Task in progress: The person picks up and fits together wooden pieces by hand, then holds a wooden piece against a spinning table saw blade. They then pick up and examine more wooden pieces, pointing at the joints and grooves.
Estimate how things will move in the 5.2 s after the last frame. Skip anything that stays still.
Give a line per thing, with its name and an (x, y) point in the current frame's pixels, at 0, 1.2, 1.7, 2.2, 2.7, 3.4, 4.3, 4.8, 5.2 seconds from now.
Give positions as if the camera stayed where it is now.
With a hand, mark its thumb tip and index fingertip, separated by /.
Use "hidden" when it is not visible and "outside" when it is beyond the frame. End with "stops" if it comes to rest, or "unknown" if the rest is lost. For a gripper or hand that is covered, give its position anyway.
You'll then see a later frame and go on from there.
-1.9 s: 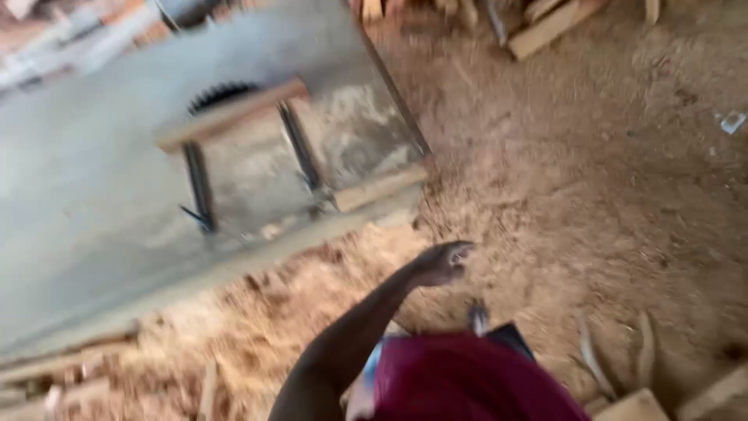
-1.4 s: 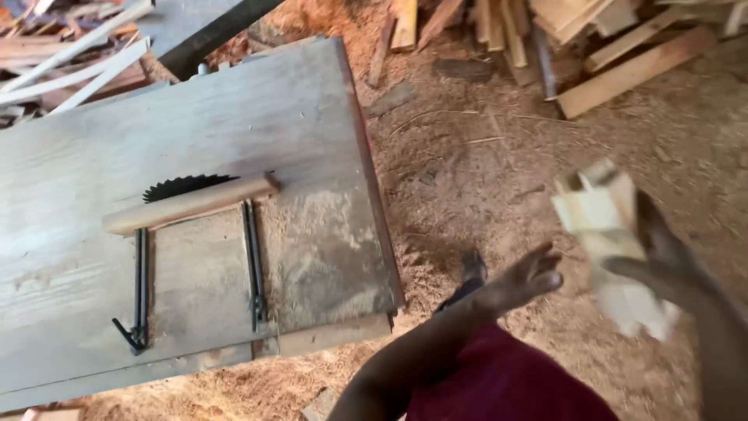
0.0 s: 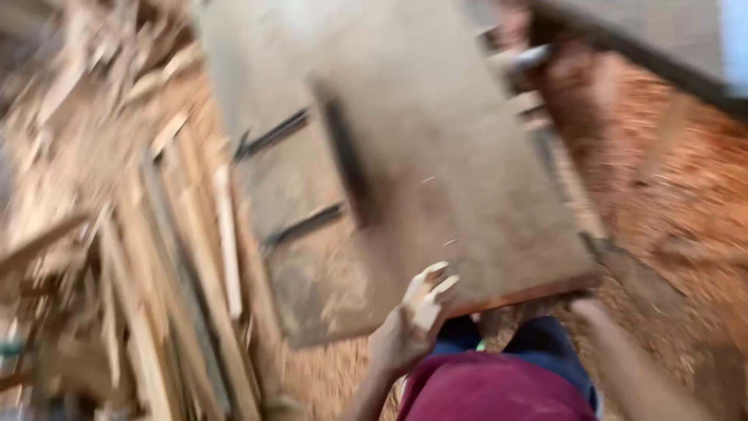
notched wooden piece with tenons: (435, 302) (512, 236) (605, 88) (540, 60) (535, 64) (529, 55) (531, 57) (523, 56) (524, 56)
notched wooden piece with tenons: (418, 295) (442, 272) (492, 234) stops
left hand: (423, 326)/(406, 319) (425, 314)/(415, 275) (491, 170)/(475, 142) (543, 11)/(542, 13) (533, 19)/(533, 17) (519, 7)/(523, 7) stops
right hand: (559, 308)/(559, 306) (534, 252)/(503, 245) (604, 126)/(604, 105) (545, 97)/(559, 69) (539, 100)/(555, 70) (525, 84)/(546, 58) (529, 85)/(548, 58) (522, 86)/(537, 64) (519, 84)/(537, 61)

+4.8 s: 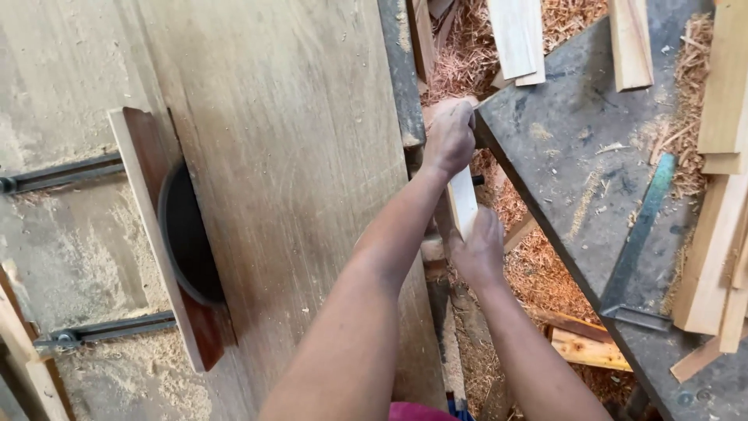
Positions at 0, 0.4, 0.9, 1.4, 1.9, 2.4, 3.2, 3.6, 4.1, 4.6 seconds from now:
notched wooden piece with tenons: (462, 193) (463, 188) (467, 197) (497, 233) (468, 193) (464, 179) (469, 186) (472, 198) (474, 209) (470, 202)
left hand: (462, 121)/(468, 122) (467, 110)/(472, 113) (472, 122)/(479, 125) (489, 136)/(493, 137) (478, 113)/(487, 111) (474, 105)/(478, 111) (485, 111)/(490, 118) (497, 121)/(498, 131) (508, 139)/(509, 143) (496, 131)/(496, 139)
right hand: (451, 229)/(475, 209) (448, 225)/(475, 203) (460, 236)/(482, 216) (480, 260)/(486, 232) (459, 229)/(480, 203) (449, 213)/(476, 199) (451, 216)/(480, 197) (452, 221)/(480, 200) (453, 224)/(482, 206) (451, 226)/(478, 208)

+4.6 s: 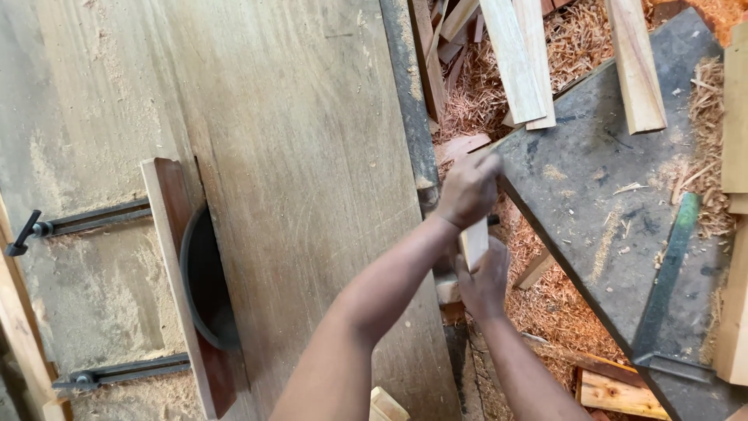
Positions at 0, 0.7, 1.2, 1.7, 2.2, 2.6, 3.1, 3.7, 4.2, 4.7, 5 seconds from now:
left hand: (496, 169)/(497, 177) (479, 176)/(482, 179) (487, 164)/(489, 170) (490, 163)/(491, 167) (485, 174)/(490, 178) (477, 170)/(482, 171) (479, 168)/(484, 171) (476, 156)/(480, 159) (489, 154)/(493, 162) (502, 166)/(504, 172) (504, 168)/(507, 175)
right hand: (457, 260)/(484, 242) (462, 272)/(481, 248) (460, 262)/(485, 241) (461, 259)/(484, 240) (471, 274)/(493, 251) (471, 284)/(493, 251) (470, 280)/(493, 253) (465, 267)/(487, 243) (460, 257)/(483, 240) stops

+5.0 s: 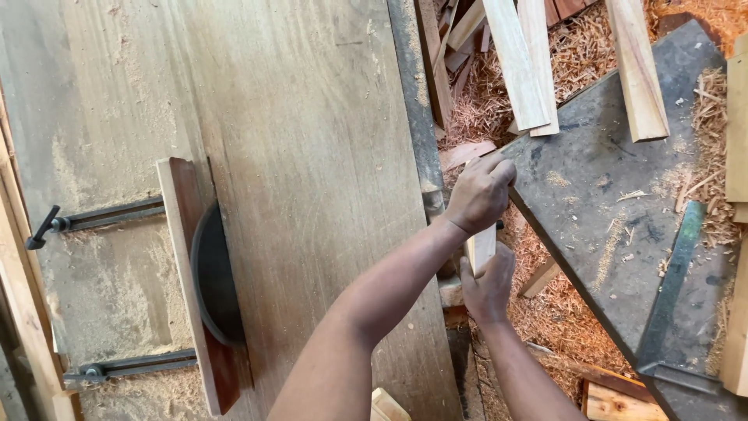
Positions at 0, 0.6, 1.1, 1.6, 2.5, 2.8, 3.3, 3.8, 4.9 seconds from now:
notched wooden piece with tenons: (482, 242) (478, 240) (480, 251) (478, 244) (479, 236) (479, 238) (480, 237) (489, 244) outside
left hand: (503, 174)/(506, 181) (494, 172)/(496, 177) (488, 182)/(494, 187) (483, 177)/(487, 178) (493, 170)/(496, 174) (491, 170)/(495, 174) (498, 167)/(500, 171) (522, 173)/(531, 171) outside
right hand: (460, 260)/(486, 243) (462, 264)/(487, 245) (470, 279)/(492, 257) (473, 287)/(495, 259) (467, 268)/(491, 247) (464, 265)/(488, 247) (463, 260)/(488, 245) (475, 269)/(502, 249) outside

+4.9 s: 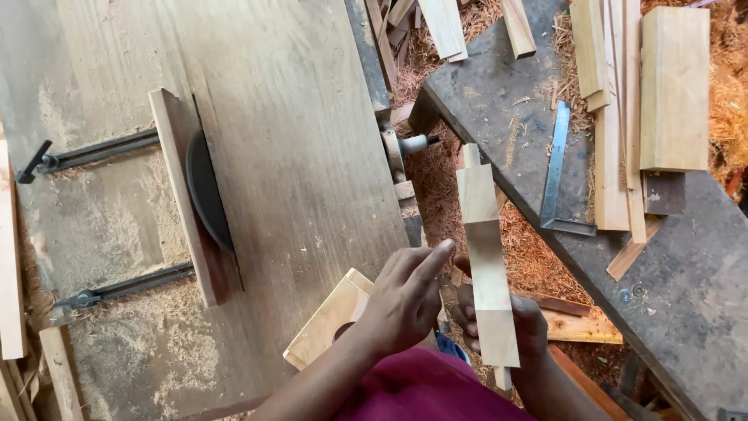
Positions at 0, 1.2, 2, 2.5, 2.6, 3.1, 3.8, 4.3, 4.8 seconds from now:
notched wooden piece with tenons: (487, 263) (465, 215) (442, 146) (425, 134) stops
left hand: (432, 281)/(444, 239) (430, 252)/(462, 214) (394, 133)/(403, 117) (440, 100)/(434, 76) (437, 100)/(434, 73) (418, 117)/(423, 117) stops
right hand: (519, 301)/(457, 261) (496, 253)/(460, 243) (445, 191)/(458, 149) (421, 162)/(442, 126) (419, 163)/(437, 125) stops

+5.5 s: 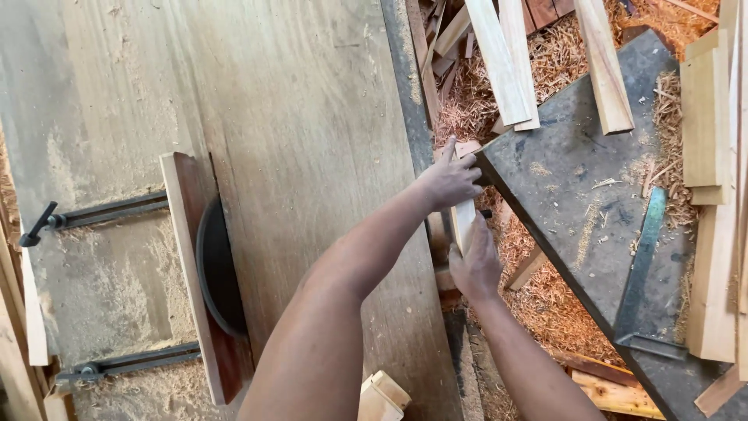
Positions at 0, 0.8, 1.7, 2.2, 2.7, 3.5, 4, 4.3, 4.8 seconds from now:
notched wooden piece with tenons: (463, 215) (465, 218) (557, 329) (579, 377) (553, 372) (472, 210) (471, 219) stops
left hand: (465, 192)/(472, 192) (468, 198)/(474, 195) outside/(478, 409) outside outside (447, 199)/(485, 170) (472, 201)/(472, 201) stops
right hand: (455, 248)/(482, 213) (458, 250)/(484, 217) (574, 408)/(523, 351) outside/(536, 364) outside/(519, 352) (470, 251)/(494, 213) (464, 247)/(490, 211) stops

